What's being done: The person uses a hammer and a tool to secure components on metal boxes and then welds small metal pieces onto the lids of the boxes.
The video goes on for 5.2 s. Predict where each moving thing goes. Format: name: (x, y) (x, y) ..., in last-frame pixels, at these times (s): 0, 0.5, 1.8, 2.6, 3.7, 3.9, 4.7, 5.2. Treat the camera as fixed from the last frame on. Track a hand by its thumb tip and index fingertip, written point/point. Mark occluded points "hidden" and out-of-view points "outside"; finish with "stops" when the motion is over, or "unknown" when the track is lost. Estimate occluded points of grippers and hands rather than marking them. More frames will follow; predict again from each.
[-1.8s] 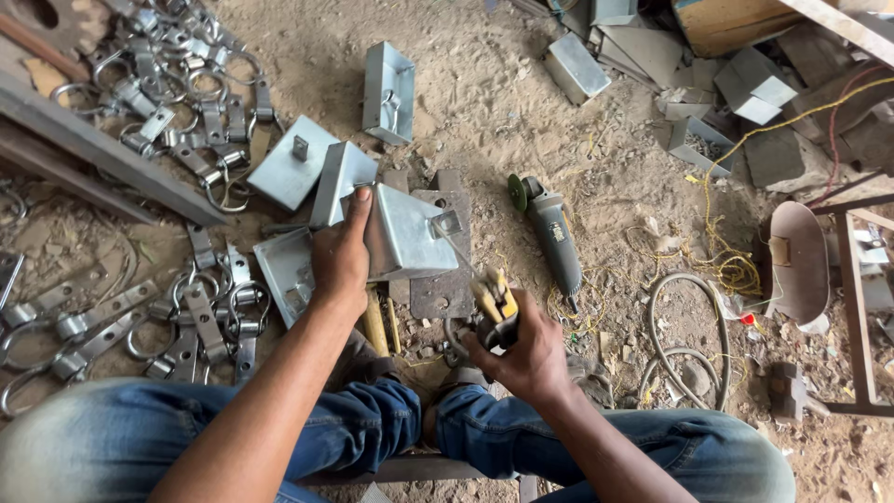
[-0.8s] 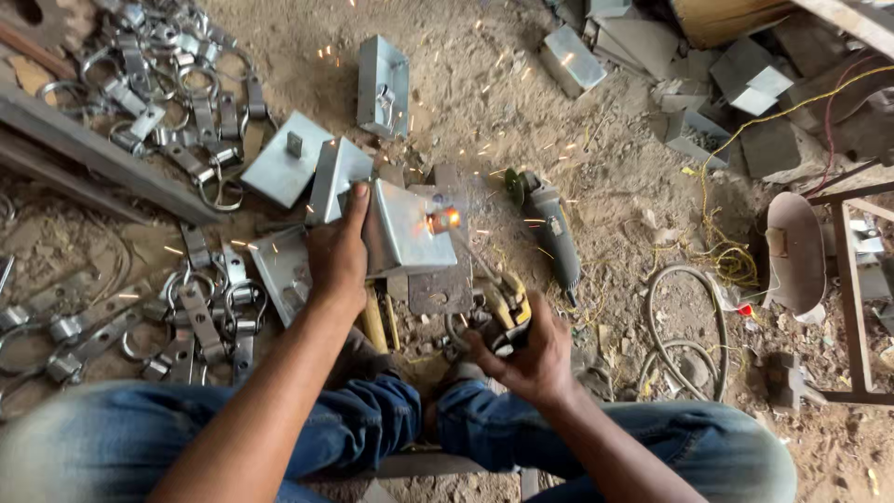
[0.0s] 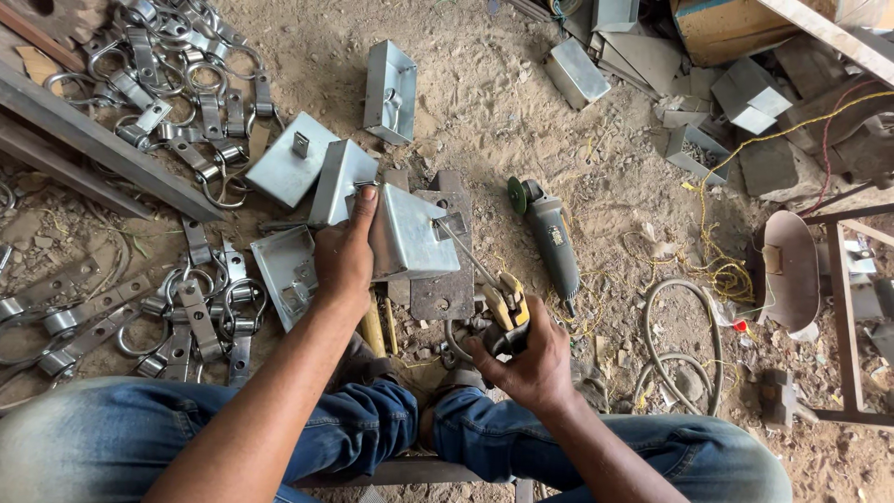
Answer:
yellow and black welding electrode holder: (507, 312) (500, 309) hidden (512, 310) (545, 300) (538, 300) (509, 304) (532, 305)
left hand: (368, 193)/(383, 228) (368, 193)/(376, 232) (370, 195)/(372, 201) (371, 197)/(381, 240) (370, 194)/(382, 217) (373, 195)/(385, 227) (373, 193)/(363, 189) (374, 196)/(388, 219)
right hand: (469, 342)/(508, 315) (473, 343)/(504, 312) (475, 344)/(510, 310) (479, 341)/(507, 297) (502, 330)/(535, 288) (498, 332)/(526, 291) (478, 341)/(500, 291) (489, 330)/(521, 296)

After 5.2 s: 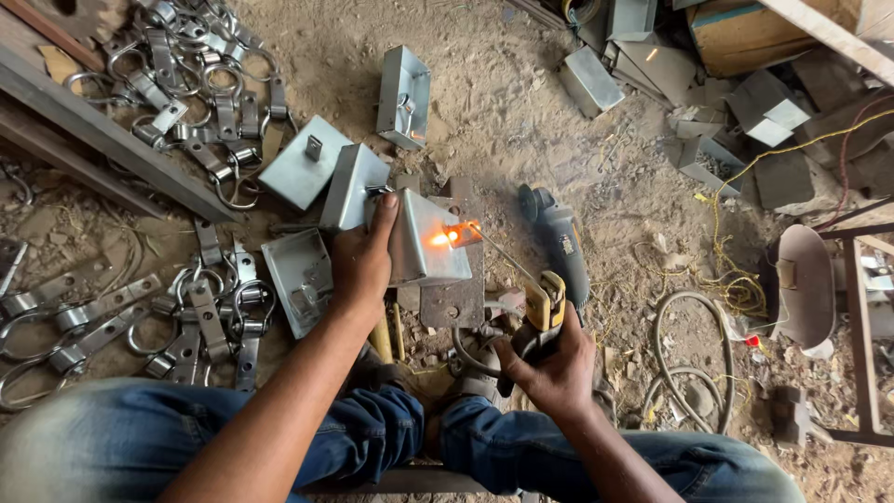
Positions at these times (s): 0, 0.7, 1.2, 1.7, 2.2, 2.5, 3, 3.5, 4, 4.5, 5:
galvanized metal box with tab: (427, 240) (426, 239) (420, 244) (410, 267) (409, 270) (413, 271) stops
yellow and black welding electrode holder: (542, 314) (553, 309) (582, 307) (529, 317) (489, 318) (498, 322) (481, 323) (482, 323) (493, 320) (484, 321) (485, 322)
left hand: (387, 199)/(399, 222) (377, 198)/(399, 225) (331, 208)/(371, 211) (355, 250)/(370, 260) (363, 268)/(373, 277) stops
right hand: (498, 338)/(531, 305) (510, 337)/(543, 302) (528, 330)/(563, 309) (477, 342)/(507, 322) (443, 352)/(471, 333) (446, 351)/(472, 331) (438, 355)/(464, 336) (439, 355)/(463, 337) (448, 352)/(473, 333) stops

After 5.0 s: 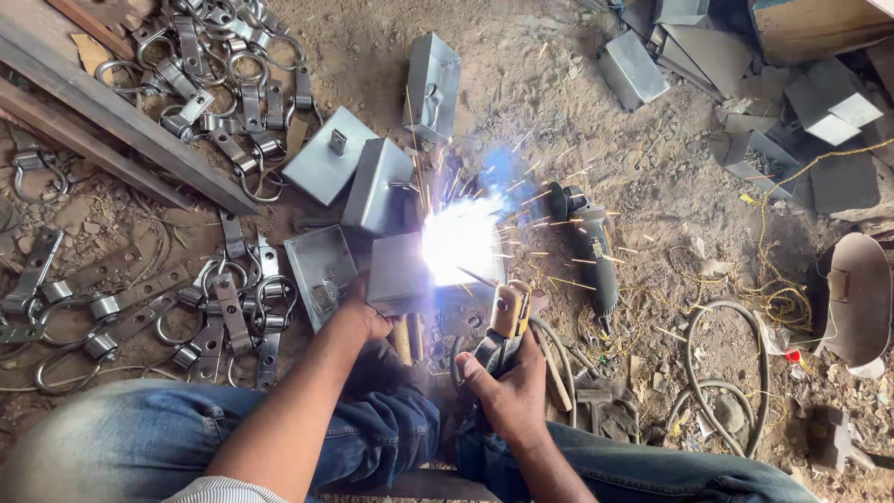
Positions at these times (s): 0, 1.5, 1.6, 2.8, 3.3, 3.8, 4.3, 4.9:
yellow and black welding electrode holder: (507, 323) (543, 328) (542, 326) (534, 323) (533, 322) (554, 323) (538, 324) (535, 324)
left hand: (387, 263)/(397, 269) (366, 255)/(390, 254) stops
right hand: (464, 355)/(489, 329) (496, 355)/(528, 309) (496, 355)/(526, 311) (486, 354)/(517, 316) (489, 354)/(523, 322) (504, 350)/(532, 316) (492, 351)/(523, 314) (490, 353)/(527, 299)

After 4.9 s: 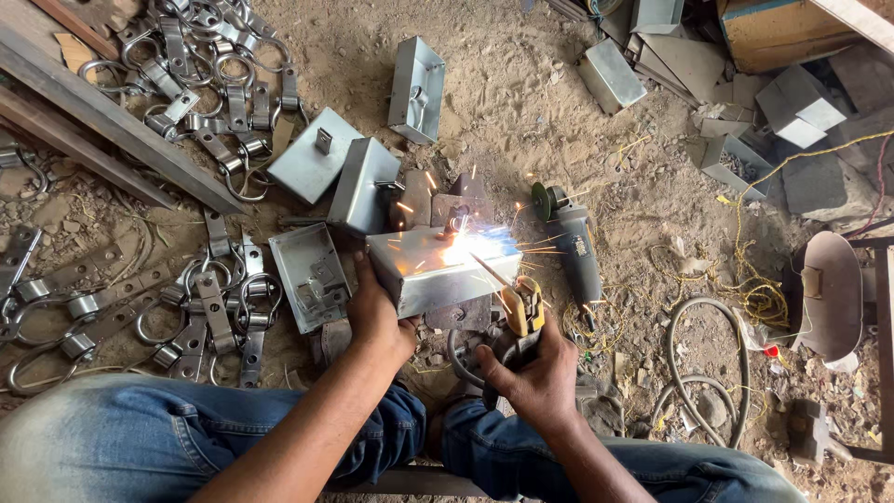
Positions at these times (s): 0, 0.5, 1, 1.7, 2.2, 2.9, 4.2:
galvanized metal box with tab: (441, 267) (441, 265) (443, 266) (453, 238) stops
yellow and black welding electrode holder: (524, 319) (572, 310) (590, 307) (611, 307) (538, 307) (529, 310) (533, 314)
left hand: (356, 255)/(385, 255) (356, 255)/(384, 253) (359, 250)/(390, 252) (400, 237)/(402, 270) (393, 239)/(387, 263) stops
right hand: (480, 348)/(516, 295) (519, 335)/(549, 315) (533, 330)/(567, 316) (550, 330)/(587, 310) (501, 343)/(529, 315) (492, 342)/(521, 320) (488, 345)/(520, 326)

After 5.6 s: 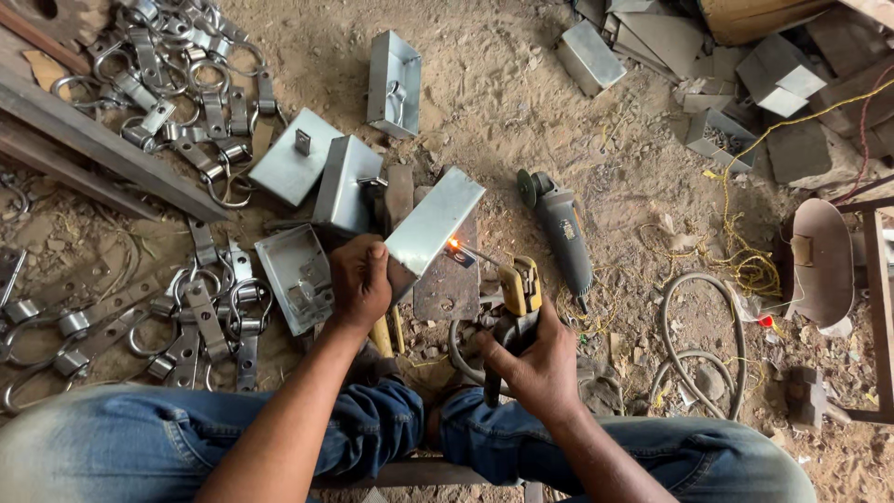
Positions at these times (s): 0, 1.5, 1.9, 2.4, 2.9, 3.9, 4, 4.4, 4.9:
galvanized metal box with tab: (432, 231) (432, 230) (432, 230) (394, 224) (432, 225) stops
yellow and black welding electrode holder: (520, 299) (545, 293) (551, 293) (557, 286) (556, 286) (515, 278) stops
left hand: (380, 240)/(375, 265) (379, 241)/(373, 266) (377, 241)/(374, 267) (296, 222)/(341, 217) (360, 194)/(386, 207) (489, 355)/(487, 341) stops
right hand: (481, 335)/(510, 311) (499, 324)/(530, 296) (503, 323)/(533, 299) (506, 318)/(536, 299) (506, 314)/(536, 292) (475, 307)/(504, 286) (474, 306)/(504, 286) (474, 310)/(505, 292) (471, 307)/(501, 285)

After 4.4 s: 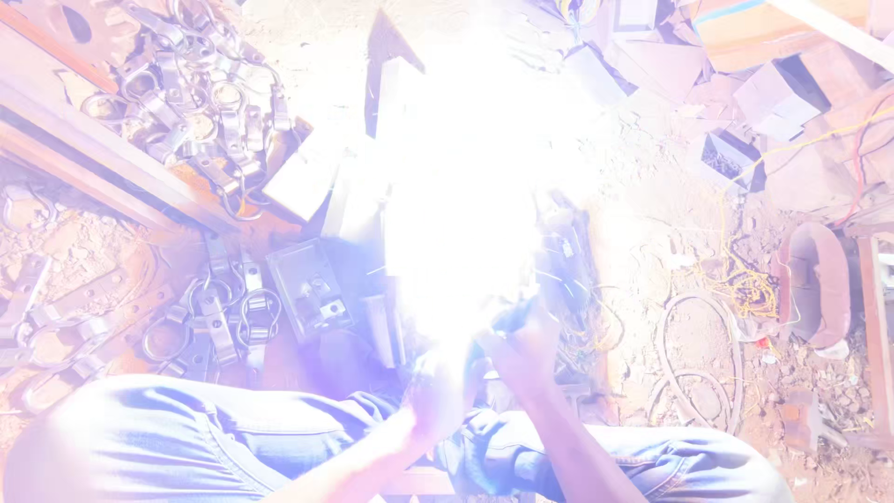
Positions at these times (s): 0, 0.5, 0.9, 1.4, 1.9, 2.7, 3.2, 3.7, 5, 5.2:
yellow and black welding electrode holder: (511, 291) (510, 291) (508, 291) (523, 294) (527, 298) (568, 292) (558, 296) (547, 296) (503, 267) (507, 266)
left hand: (481, 364)/(478, 345) (482, 364)/(482, 349) (481, 364)/(479, 336) (478, 365)/(484, 340) (491, 377)/(491, 349) (319, 294)/(327, 279) (321, 307)/(326, 300) (309, 297)/(304, 290) (381, 255)/(392, 258) (398, 258)/(404, 259)
right hand: (473, 320)/(504, 303) (471, 317)/(499, 297) (473, 321)/(498, 303) (478, 316)/(507, 299) (480, 345)/(507, 322) (517, 329)/(545, 316) (509, 331)/(538, 316) (501, 333)/(525, 318) (463, 320)/(485, 291) (467, 320)/(490, 290)

